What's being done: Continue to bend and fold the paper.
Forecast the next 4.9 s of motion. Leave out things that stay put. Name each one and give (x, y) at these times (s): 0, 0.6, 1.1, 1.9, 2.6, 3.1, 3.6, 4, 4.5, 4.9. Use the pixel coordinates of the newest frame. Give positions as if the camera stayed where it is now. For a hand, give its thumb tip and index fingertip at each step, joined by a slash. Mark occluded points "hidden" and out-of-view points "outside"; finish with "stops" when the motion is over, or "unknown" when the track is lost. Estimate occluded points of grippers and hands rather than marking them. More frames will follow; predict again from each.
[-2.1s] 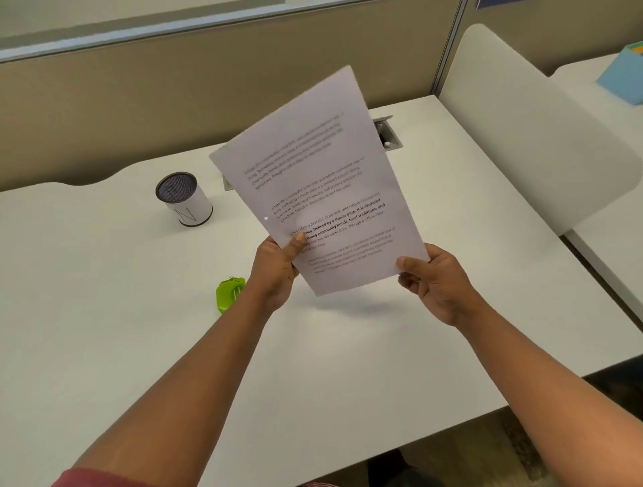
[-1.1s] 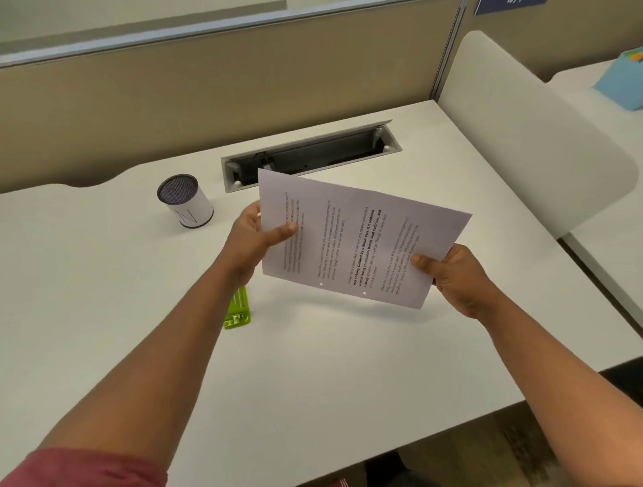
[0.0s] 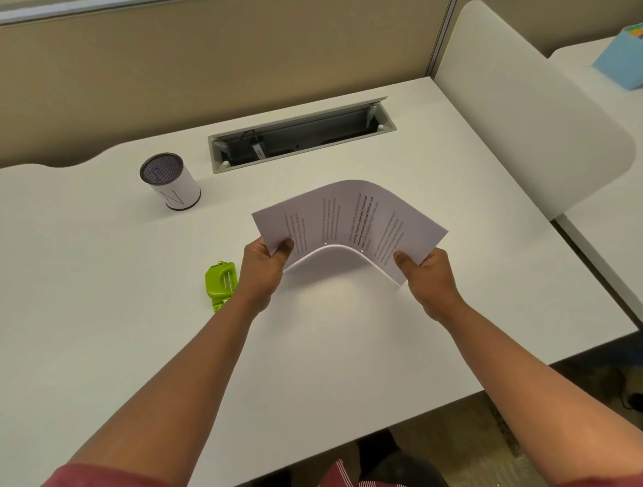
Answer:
printed paper sheets with punched holes: (348, 216) (342, 201) (368, 176) (351, 209) (358, 203) (364, 205) (384, 213) (383, 198) (377, 194) (370, 200)
left hand: (288, 242)/(293, 231) (282, 234)/(283, 217) (306, 236)/(291, 220) (304, 216)/(310, 206) (304, 204)/(316, 201) (345, 168)/(352, 176) (359, 179)/(376, 144) (338, 205)/(275, 186) (324, 203)/(330, 195) (320, 214)/(328, 206)
right hand: (399, 252)/(396, 240) (413, 237)/(420, 223) (391, 229)/(392, 213) (397, 230)/(387, 218) (393, 233)/(391, 214) (404, 189)/(413, 144) (416, 193)/(409, 204) (433, 210)/(423, 211) (423, 222)/(417, 213) (413, 222)/(405, 208)

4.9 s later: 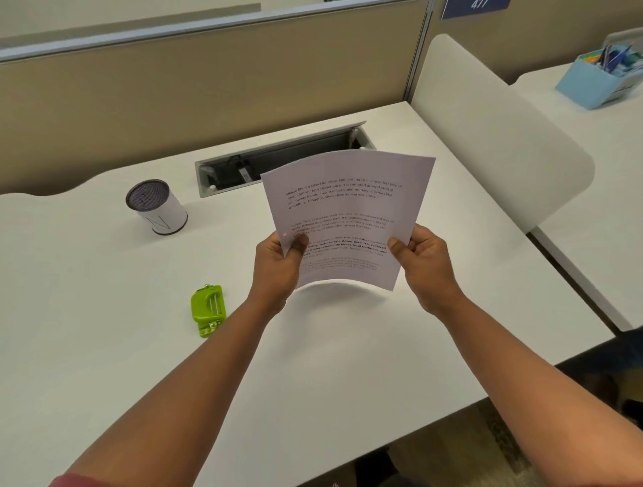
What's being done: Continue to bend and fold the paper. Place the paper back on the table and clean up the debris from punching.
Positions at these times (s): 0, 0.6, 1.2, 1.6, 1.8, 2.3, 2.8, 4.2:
printed paper sheets with punched holes: (348, 223) (384, 217) (441, 244) (435, 247) (436, 248) (436, 250) (450, 236) (450, 236)
left hand: (303, 236)/(310, 228) (352, 226)/(356, 220) (428, 242)/(415, 233) (431, 240)/(397, 211) (430, 240)/(403, 221) (417, 239)/(386, 215) (273, 268)/(269, 259) (204, 299)/(192, 303)
right hand: (392, 240)/(384, 227) (437, 218)/(434, 210) (486, 219)/(487, 209) (483, 222)/(485, 210) (484, 223)/(479, 207) (463, 223)/(462, 210) (306, 269)/(303, 249) (208, 330)/(198, 270)

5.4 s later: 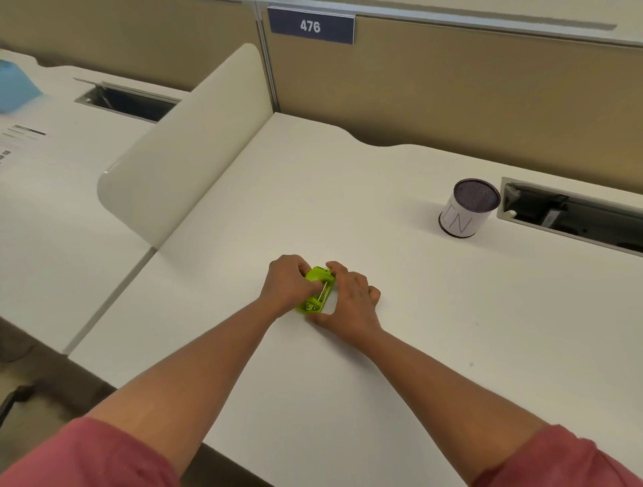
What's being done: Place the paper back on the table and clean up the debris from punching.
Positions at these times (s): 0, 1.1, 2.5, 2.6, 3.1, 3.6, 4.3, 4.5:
tiny punched paper dot: (472, 363) (472, 363) (480, 356) (491, 326) (503, 203) hidden hidden hidden
left hand: (318, 288)/(310, 282) (438, 316)/(431, 302) (440, 312)/(433, 297) stops
right hand: (307, 315)/(328, 265) (493, 367)/(484, 359) (496, 354)/(487, 355) (496, 333)/(496, 339) (505, 203)/(504, 209) (491, 195)/(493, 197) (492, 304)/(481, 303) (492, 325)/(487, 327)

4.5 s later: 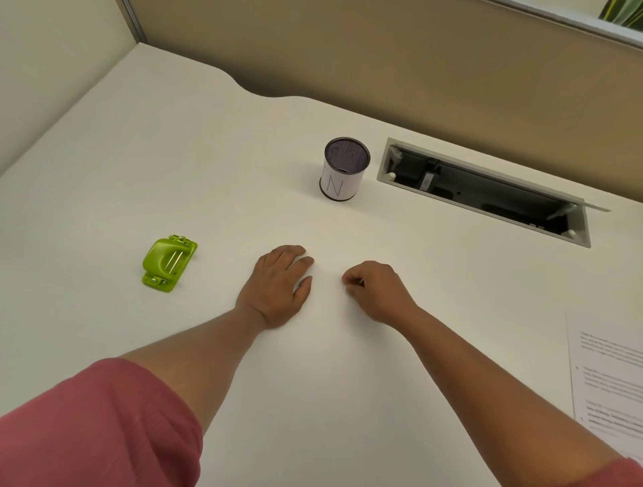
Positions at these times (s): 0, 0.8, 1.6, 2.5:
tiny punched paper dot: (344, 282) (338, 280) (356, 206) (357, 147)
right hand: (354, 288)/(351, 290) (366, 306)/(353, 302) (362, 208)/(355, 208) (361, 150)/(355, 153)

